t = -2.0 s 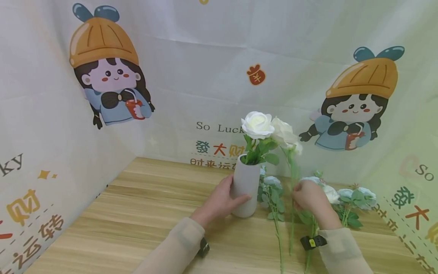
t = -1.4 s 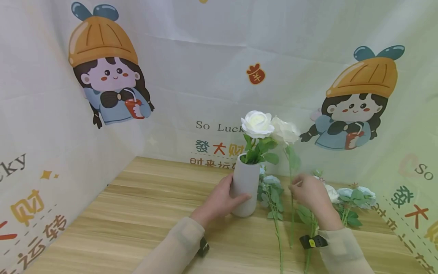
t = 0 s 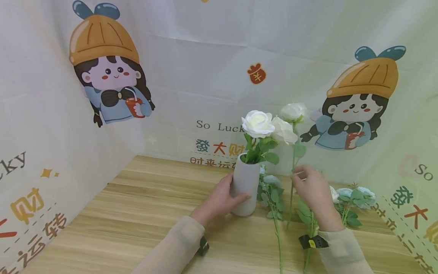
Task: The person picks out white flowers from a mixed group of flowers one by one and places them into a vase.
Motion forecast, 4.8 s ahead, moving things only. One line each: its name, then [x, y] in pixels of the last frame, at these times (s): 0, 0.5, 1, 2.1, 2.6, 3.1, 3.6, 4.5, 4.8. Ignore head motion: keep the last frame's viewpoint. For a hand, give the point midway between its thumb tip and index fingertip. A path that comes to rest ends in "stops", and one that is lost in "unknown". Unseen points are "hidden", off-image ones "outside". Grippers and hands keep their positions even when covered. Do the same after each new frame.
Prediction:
large white rose: [294, 122] [307, 106] [310, 99] [307, 89] [301, 87] [308, 82] [356, 90] [341, 113] [310, 114]
right hand: [282, 170] [287, 161] [289, 157] [286, 154] [282, 153] [274, 148] [278, 145] [268, 147] [259, 150]

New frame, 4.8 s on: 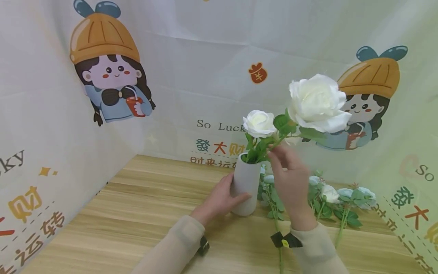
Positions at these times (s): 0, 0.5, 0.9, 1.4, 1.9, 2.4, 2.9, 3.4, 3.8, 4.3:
large white rose: [311, 114] [290, 130] [286, 130] [283, 130] [282, 131] [273, 136] stops
right hand: [260, 150] [252, 159] [259, 153] [255, 154] [254, 155] [248, 160] [250, 159] [251, 159] [251, 159] [255, 162]

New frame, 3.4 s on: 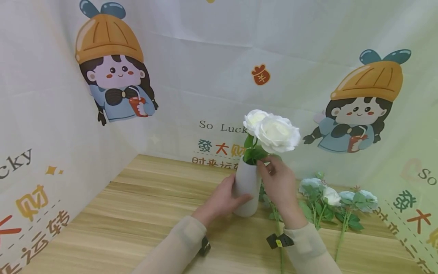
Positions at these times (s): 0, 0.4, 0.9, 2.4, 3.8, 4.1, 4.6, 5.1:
smaller white rose: [331, 199] [331, 199] [331, 199] hidden [329, 177] [326, 171] [323, 156] [319, 145]

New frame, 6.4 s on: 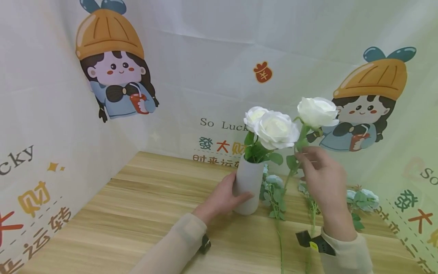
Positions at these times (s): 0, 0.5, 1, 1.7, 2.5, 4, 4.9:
smaller white rose: [315, 120] [354, 123] [370, 132] [330, 140] [312, 145] [284, 149] [273, 154]
right hand: [288, 151] [299, 148] [303, 145] [280, 152] [268, 154] [259, 156] [254, 163]

